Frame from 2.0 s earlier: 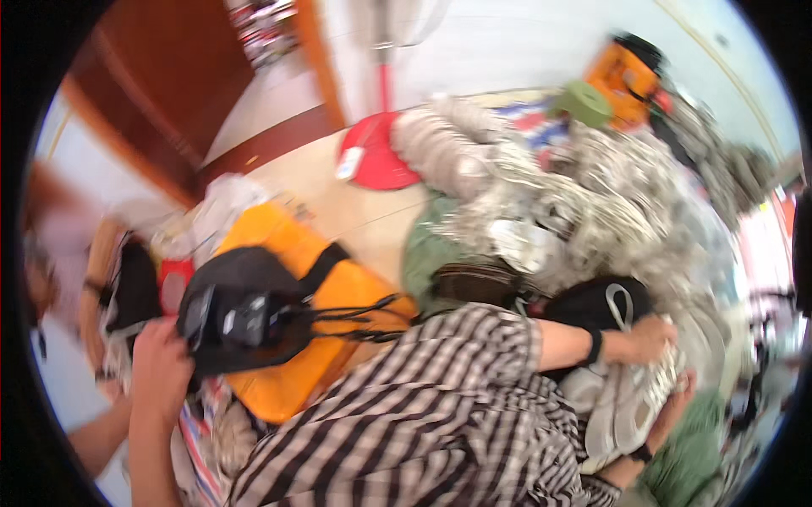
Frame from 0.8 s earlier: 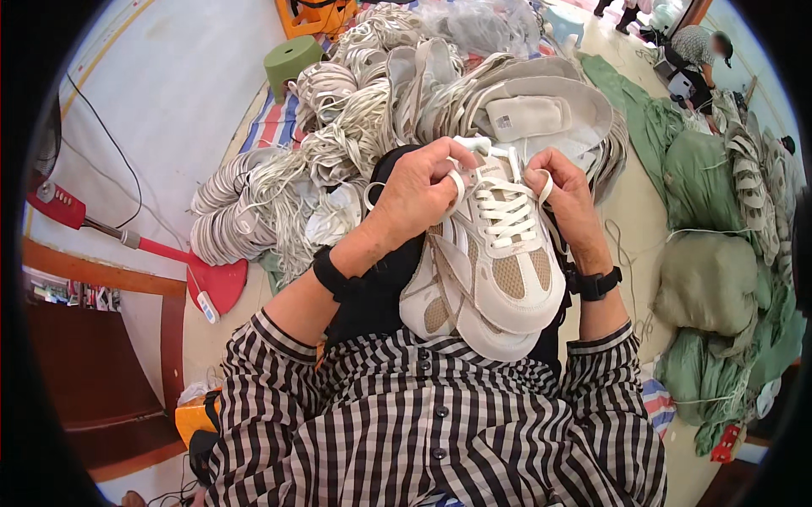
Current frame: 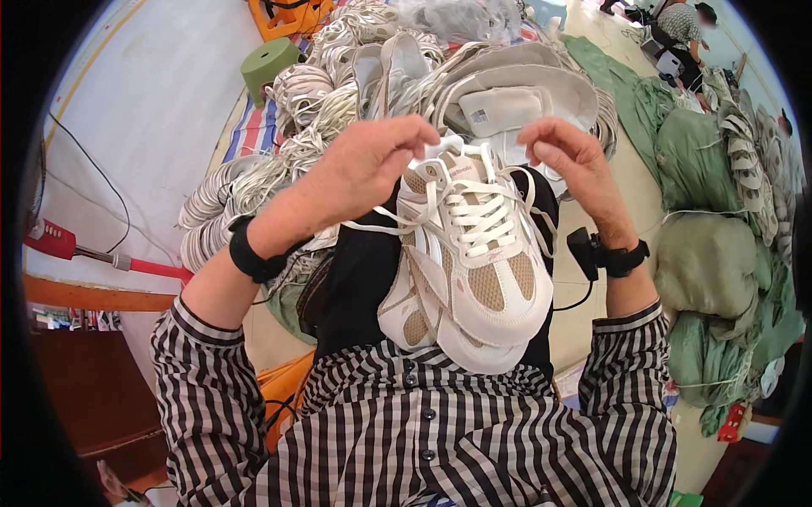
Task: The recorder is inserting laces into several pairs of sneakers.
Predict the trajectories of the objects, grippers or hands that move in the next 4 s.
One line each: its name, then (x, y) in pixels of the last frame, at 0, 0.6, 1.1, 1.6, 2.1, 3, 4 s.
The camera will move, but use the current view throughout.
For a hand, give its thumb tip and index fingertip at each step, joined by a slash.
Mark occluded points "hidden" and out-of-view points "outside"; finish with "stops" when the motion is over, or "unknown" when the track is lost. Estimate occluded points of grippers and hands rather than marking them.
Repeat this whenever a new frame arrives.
white and tan sneaker upper: (486, 247) (484, 242) (487, 251) (489, 253) (446, 222) (485, 237) (472, 236)
white shoelace: (478, 215) (477, 223) (480, 228) (484, 214) (463, 204) (480, 205) (475, 200)
left hand: (418, 163)/(439, 145) (430, 216)/(440, 199) (446, 191)/(426, 192) (466, 183)/(461, 176) (509, 453)/(540, 443) (419, 184)/(421, 172) (424, 181)/(418, 178)
right hand: (527, 155)/(513, 146) (504, 196)/(489, 182) (490, 184)/(504, 180) (477, 147)/(482, 159) (223, 378)/(234, 343) (560, 197)/(556, 181) (513, 192)/(514, 185)

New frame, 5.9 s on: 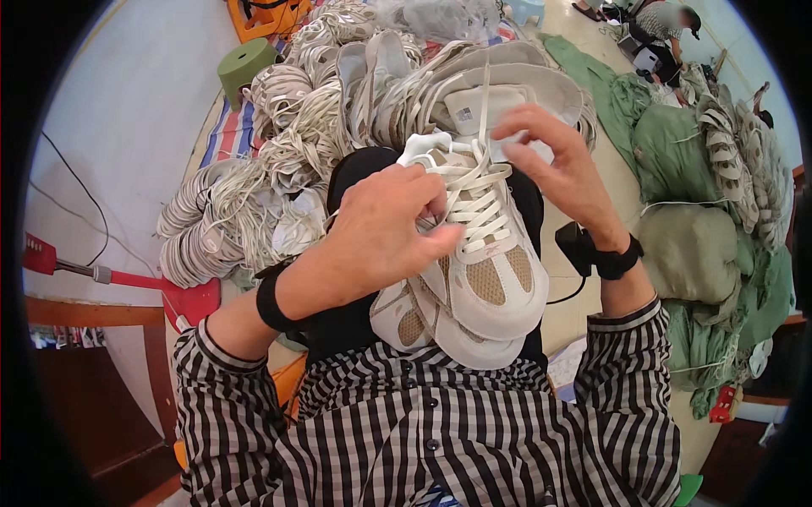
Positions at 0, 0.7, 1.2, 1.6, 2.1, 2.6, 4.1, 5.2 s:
white shoelace: (480, 209) (471, 192) (477, 194) (471, 200) (463, 197) (467, 190) stops
left hand: (430, 214)/(426, 208) (426, 186)/(426, 176) (433, 205)/(434, 198) (418, 205)/(425, 188) (395, 199)/(396, 187) (398, 191)/(402, 189) (388, 207)/(396, 179) (358, 192)/(362, 185)
right hand: (510, 149)/(504, 139) (502, 136)/(503, 148) (602, 93)/(588, 96) (570, 107)/(566, 109) (503, 188)/(502, 173) (509, 178)/(510, 168) (555, 166)/(551, 152) (643, 94)/(634, 89)

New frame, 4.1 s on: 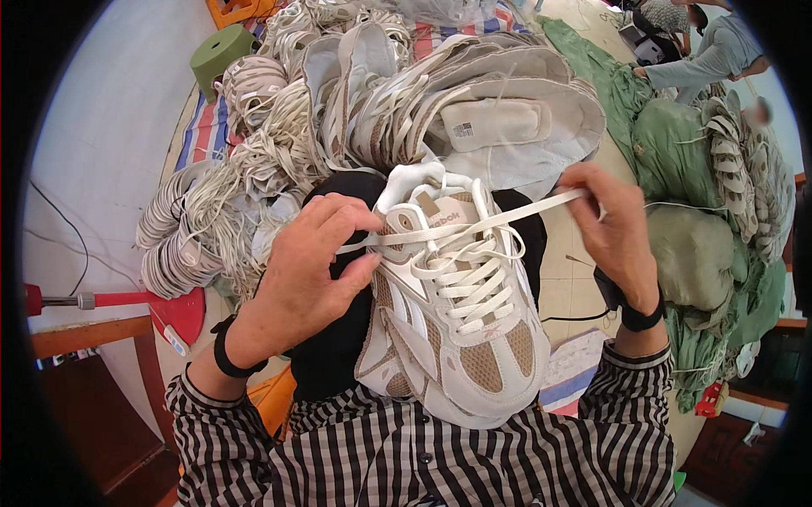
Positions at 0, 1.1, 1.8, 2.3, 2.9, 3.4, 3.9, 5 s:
white shoelace: (463, 238) (465, 233) (465, 222) (469, 222) (453, 237) (447, 240) (453, 244) (461, 250)
left hand: (370, 257)/(379, 226) (334, 238)/(338, 231) (376, 251)/(383, 229) (388, 237)/(387, 224) (271, 261)/(274, 241) (218, 262)/(217, 260) (236, 237)/(252, 225) (402, 232)/(411, 209)
right hand: (567, 201)/(565, 184) (670, 114)/(659, 106) (683, 172)/(673, 171) (665, 191)/(656, 180) (493, 186)/(501, 189) (500, 205)/(510, 200) (488, 211)/(499, 207) (496, 206)/(504, 203)

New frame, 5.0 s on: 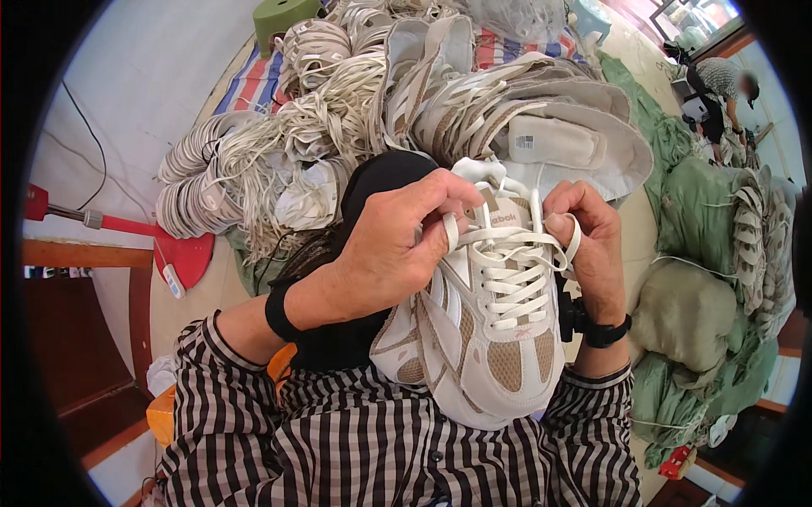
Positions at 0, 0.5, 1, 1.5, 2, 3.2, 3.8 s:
white shoelace: (507, 251) (515, 256) (510, 256) (515, 270) (520, 247) (524, 255) (517, 238)
left hand: (460, 221)/(473, 201) (473, 219)/(504, 206) (455, 225)/(453, 225) (470, 235)/(466, 232) (467, 244)/(460, 236) (465, 247)/(483, 234) (468, 192)/(482, 181)
right hand: (546, 219)/(552, 218) (542, 222)/(548, 219) (532, 198)/(527, 188) (499, 239)/(495, 228) (653, 174)/(659, 172) (553, 207)/(557, 205) (562, 208)/(560, 195)

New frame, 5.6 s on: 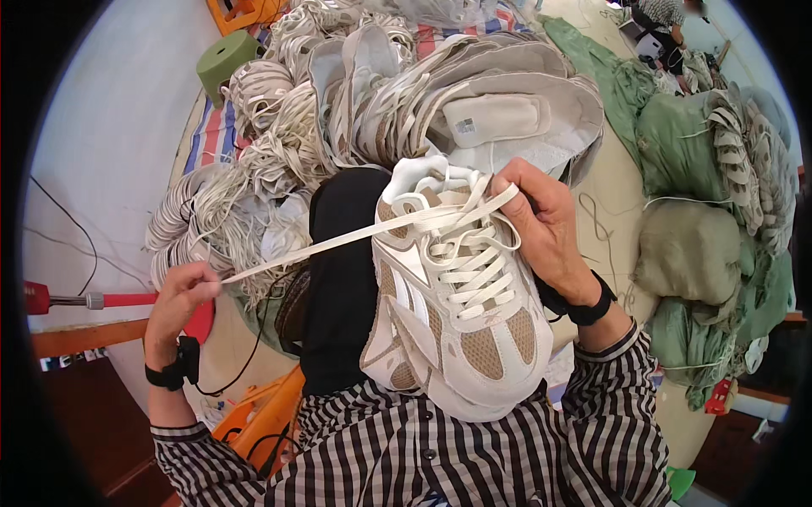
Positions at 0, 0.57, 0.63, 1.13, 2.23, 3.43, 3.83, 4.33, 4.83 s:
white and tan sneaker upper: (476, 292) (476, 293) (478, 293) (479, 294) (478, 293) (491, 263) (497, 227) (531, 104) (501, 79)
white shoelace: (457, 228) (468, 238) (469, 238) (472, 241) (470, 232) (477, 213) (478, 187) hidden hidden
white and tan sneaker upper: (457, 399) (457, 399) (457, 399) (457, 399) (457, 399) (457, 399) (457, 399) (548, 180) (514, 209)
white and tan sneaker upper: (391, 363) (391, 363) (391, 363) (391, 363) (391, 363) (391, 363) (391, 363) (446, 232) (442, 274)
nested stack of laced sneaker uppers: (482, 101) (482, 101) (482, 101) (482, 101) (482, 101) (482, 101) (483, 86) (463, 73) (456, 64)
left hand: (217, 290)/(215, 290) (408, 236)/(428, 209) (420, 237)/(440, 213) (419, 240)/(422, 230) (425, 229)/(423, 217) (369, 211)/(374, 182) (412, 99)/(408, 59) (412, 139)/(442, 90) (417, 186)/(445, 135)
right hand: (495, 190)/(493, 196) (503, 181)/(494, 166) (492, 192)/(484, 178) (531, 203)/(516, 188) (525, 200)/(529, 181) (510, 270)/(522, 217) (520, 239)/(534, 192) (539, 119)/(531, 109) (512, 91)/(511, 83)

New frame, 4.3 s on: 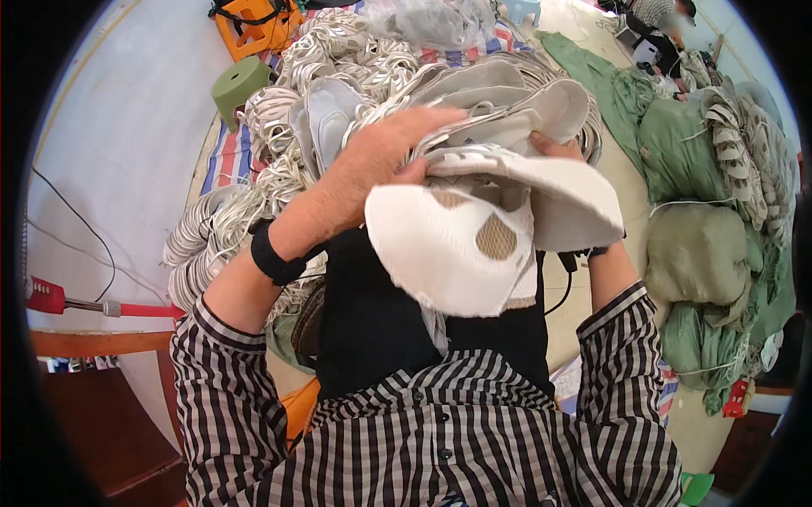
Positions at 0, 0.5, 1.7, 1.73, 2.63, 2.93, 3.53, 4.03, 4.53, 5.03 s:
white and tan sneaker upper: (527, 120) (498, 99) hidden hidden (477, 130) (477, 130) (477, 130) (477, 130) (477, 130) hidden
white and tan sneaker upper: (533, 184) (507, 214) (507, 212) (507, 214) (478, 250) (502, 238) (468, 290) (490, 301) (474, 300) (476, 274)
white and tan sneaker upper: (450, 241) (449, 281) (558, 280) (555, 284) (504, 329) (507, 314) hidden hidden hidden hidden
nested stack of laced sneaker uppers: (463, 95) (456, 87) (450, 108) stops
left hand: (416, 158)/(441, 113) (423, 200)/(445, 153) (478, 214)/(511, 207) (481, 218)/(510, 210) (457, 273)/(473, 268) (466, 280)/(474, 287) (397, 229)/(406, 224) (382, 198)/(383, 202) (390, 183)/(398, 183) (394, 195)/(409, 190)
right hand: (534, 134)/(527, 125) (508, 110)/(507, 102) (461, 149)/(449, 146) (462, 153)/(453, 151) (498, 222)/(493, 215) (503, 150)/(495, 144) (469, 250)/(472, 208) (434, 222)/(441, 189) (439, 212)/(437, 180) (516, 282)/(523, 252)

